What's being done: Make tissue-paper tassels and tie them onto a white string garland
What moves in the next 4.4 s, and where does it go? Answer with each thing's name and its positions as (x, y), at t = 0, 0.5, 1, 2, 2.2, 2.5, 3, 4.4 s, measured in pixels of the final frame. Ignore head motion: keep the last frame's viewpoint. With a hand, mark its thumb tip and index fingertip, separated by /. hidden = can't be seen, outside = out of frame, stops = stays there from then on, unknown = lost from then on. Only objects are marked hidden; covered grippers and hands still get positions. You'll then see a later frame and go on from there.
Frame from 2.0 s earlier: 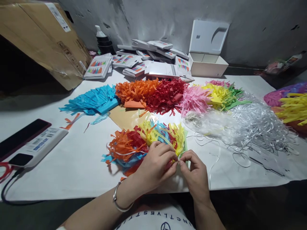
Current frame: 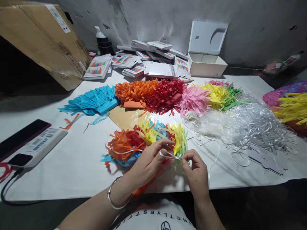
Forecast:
multicolored tissue-paper tassel bunch: (145, 148) (145, 148) (145, 148) (145, 148) (145, 148) (145, 148) (145, 148) (145, 166)
white garland string: (175, 157) (178, 159) (179, 159) (177, 168) (175, 163) (174, 155) (175, 149) (185, 174)
left hand: (166, 150)/(175, 147) (174, 163)/(181, 153) (178, 161)/(180, 155) (176, 151)/(175, 147) (172, 149)/(173, 145) (165, 144)/(164, 138) (155, 138)/(160, 133) (121, 163)/(128, 151)
right hand: (184, 160)/(184, 164) (185, 159)/(184, 162) (186, 158)/(185, 162) (185, 159)/(183, 159) (175, 168)/(177, 158) (179, 161)/(176, 164) (194, 158)/(189, 161) (187, 171)/(186, 173)

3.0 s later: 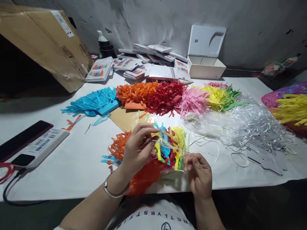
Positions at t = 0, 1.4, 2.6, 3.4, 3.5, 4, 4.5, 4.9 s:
multicolored tissue-paper tassel bunch: (150, 155) (141, 176) (154, 160) (154, 161) (156, 160) (147, 170) (140, 154) (139, 155)
white garland string: (175, 149) (185, 173) (107, 138) (86, 146) (86, 146) (181, 147) (182, 138) (199, 150)
left hand: (155, 138)/(160, 133) (122, 163)/(129, 151) outside (146, 147)/(147, 152) (147, 149)/(148, 151) (138, 158)/(135, 159) (130, 132)/(128, 136) (127, 133)/(126, 136)
right hand: (194, 158)/(189, 161) (187, 171)/(186, 173) (174, 140)/(173, 143) (188, 153)/(188, 148) (184, 158)/(184, 153) (184, 143)/(181, 150) (183, 135)/(181, 131) (177, 148)/(177, 149)

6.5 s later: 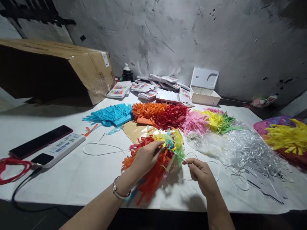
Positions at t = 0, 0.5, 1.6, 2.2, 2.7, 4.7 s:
multicolored tissue-paper tassel bunch: (156, 161) (151, 165) (158, 182) (147, 169) (122, 147) (164, 176)
white garland string: (182, 159) (165, 171) (184, 174) (196, 164) (206, 172) (205, 166)
left hand: (162, 149)/(165, 144) (150, 167)/(152, 158) (172, 179)/(176, 164) (151, 140)/(155, 143) (131, 123)/(135, 124) (170, 181)/(167, 139)
right hand: (187, 163)/(182, 165) (160, 176)/(155, 182) (185, 177)/(184, 188) (228, 165)/(225, 177) (235, 155)/(235, 153) unknown

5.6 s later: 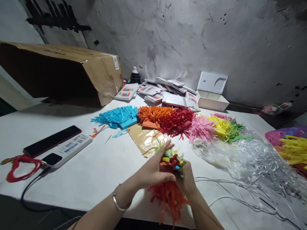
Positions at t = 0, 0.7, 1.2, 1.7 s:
multicolored tissue-paper tassel bunch: (170, 180) (153, 146) (167, 153) (158, 136)
white garland string: (216, 183) (186, 153) (176, 163) (171, 155)
left hand: (171, 174)/(167, 139) (155, 150)/(153, 144) (163, 152)/(167, 146) (158, 141)/(161, 135)
right hand: (165, 166)/(166, 166) (187, 158)/(186, 148) (176, 148)/(175, 151) (175, 158)/(175, 161)

